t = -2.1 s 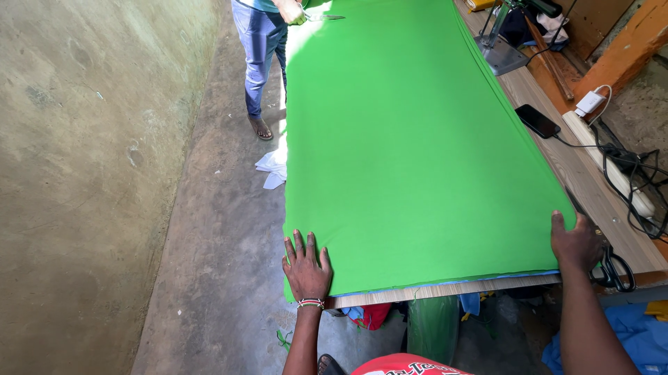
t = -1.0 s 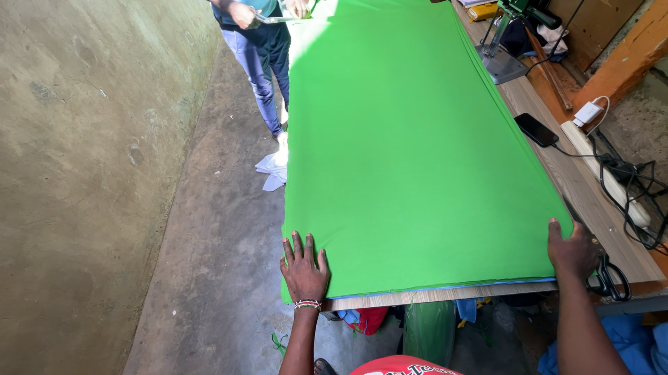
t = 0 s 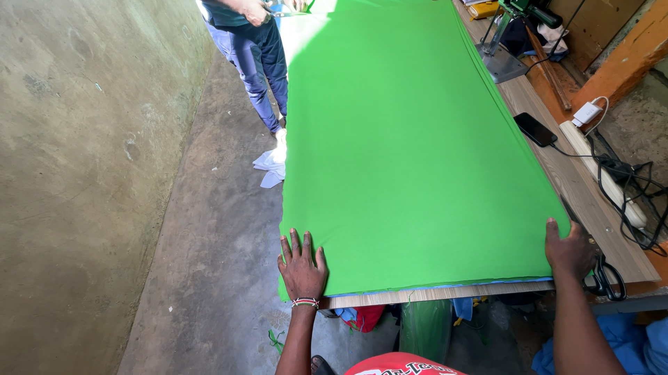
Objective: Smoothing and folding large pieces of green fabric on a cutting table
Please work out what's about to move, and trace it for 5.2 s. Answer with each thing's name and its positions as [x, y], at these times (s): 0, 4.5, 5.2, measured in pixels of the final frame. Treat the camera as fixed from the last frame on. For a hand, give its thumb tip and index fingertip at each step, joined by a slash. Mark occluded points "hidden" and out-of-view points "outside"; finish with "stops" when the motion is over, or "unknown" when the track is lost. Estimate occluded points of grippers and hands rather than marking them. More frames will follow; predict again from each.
left hand: [319, 250]/[306, 233] [334, 248]/[320, 234] [332, 243]/[319, 228]

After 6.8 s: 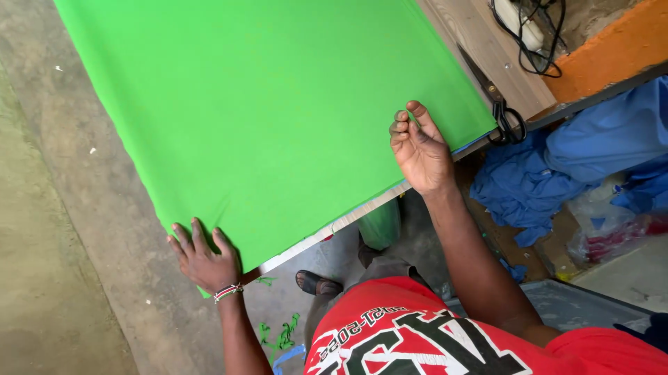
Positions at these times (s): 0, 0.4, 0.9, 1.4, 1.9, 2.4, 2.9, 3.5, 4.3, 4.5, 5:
large green fabric sheet: hidden hidden hidden hidden hidden outside outside outside [118, 301] [131, 313] [100, 339]
left hand: [216, 230]/[194, 219] [217, 231]/[196, 220] [215, 230]/[195, 220] [216, 228]/[195, 219] [191, 259]/[183, 244] [254, 366]/[260, 364] [240, 336]/[248, 333] outside/[2, 334] outside outside outside
right hand: [411, 126]/[409, 105] [439, 109]/[421, 98] [499, 107]/[500, 102] [471, 157]/[471, 149] [340, 249]/[339, 241] [265, 363]/[264, 344] outside [94, 300]/[91, 295] [123, 365]/[143, 346] [145, 367]/[159, 347] outside

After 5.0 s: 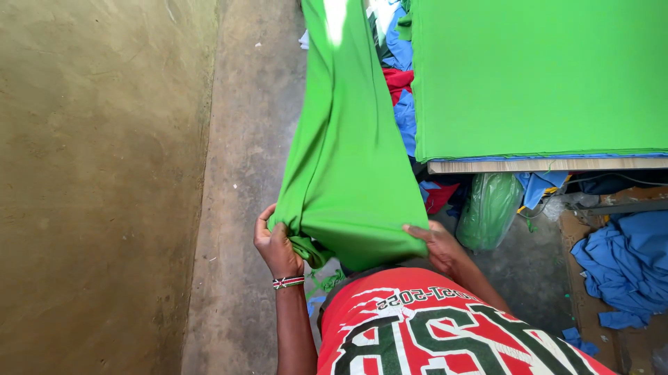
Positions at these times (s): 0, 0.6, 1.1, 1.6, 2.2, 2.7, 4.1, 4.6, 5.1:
large green fabric sheet: [347, 135] [363, 104] [375, 82] [359, 28] [364, 38] [359, 46] [392, 46] [384, 57] [379, 59]
left hand: [287, 230]/[275, 208] [293, 201]/[284, 179] [352, 173]/[360, 161] [376, 108]/[337, 110] [395, 119]/[366, 117] [388, 180]/[381, 167] [410, 134]/[412, 136] [398, 139]/[401, 135] [395, 148]/[402, 144]
right hand: [400, 225]/[400, 224] [423, 214]/[421, 204] [417, 228]/[405, 216] [405, 227]/[428, 233] [417, 211]/[429, 221] [414, 180]/[413, 186] [424, 142]/[426, 136] [413, 151]/[411, 146] [410, 159]/[407, 155]

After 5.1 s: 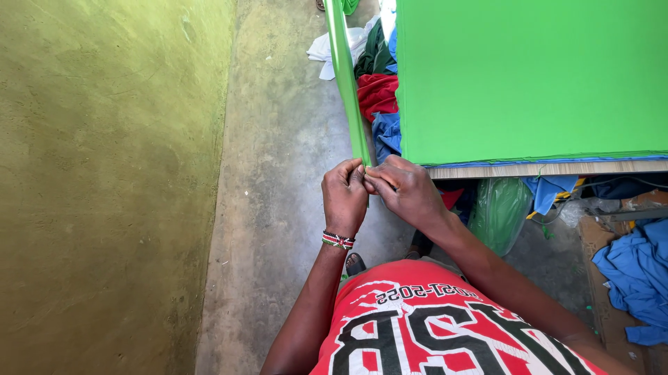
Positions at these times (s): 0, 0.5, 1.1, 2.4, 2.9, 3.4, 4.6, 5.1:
large green fabric sheet: [348, 83] [353, 77] [359, 73] [316, 81] [132, 65] [200, 48] outside outside
left hand: [360, 167]/[368, 163] [370, 157]/[370, 162] [349, 150]/[356, 156] [300, 192]/[308, 210] unknown
right hand: [371, 178]/[366, 175] [367, 177]/[373, 181] [384, 180]/[379, 173] [378, 169]/[373, 168] [348, 192]/[343, 189] [379, 182]/[383, 180] outside outside

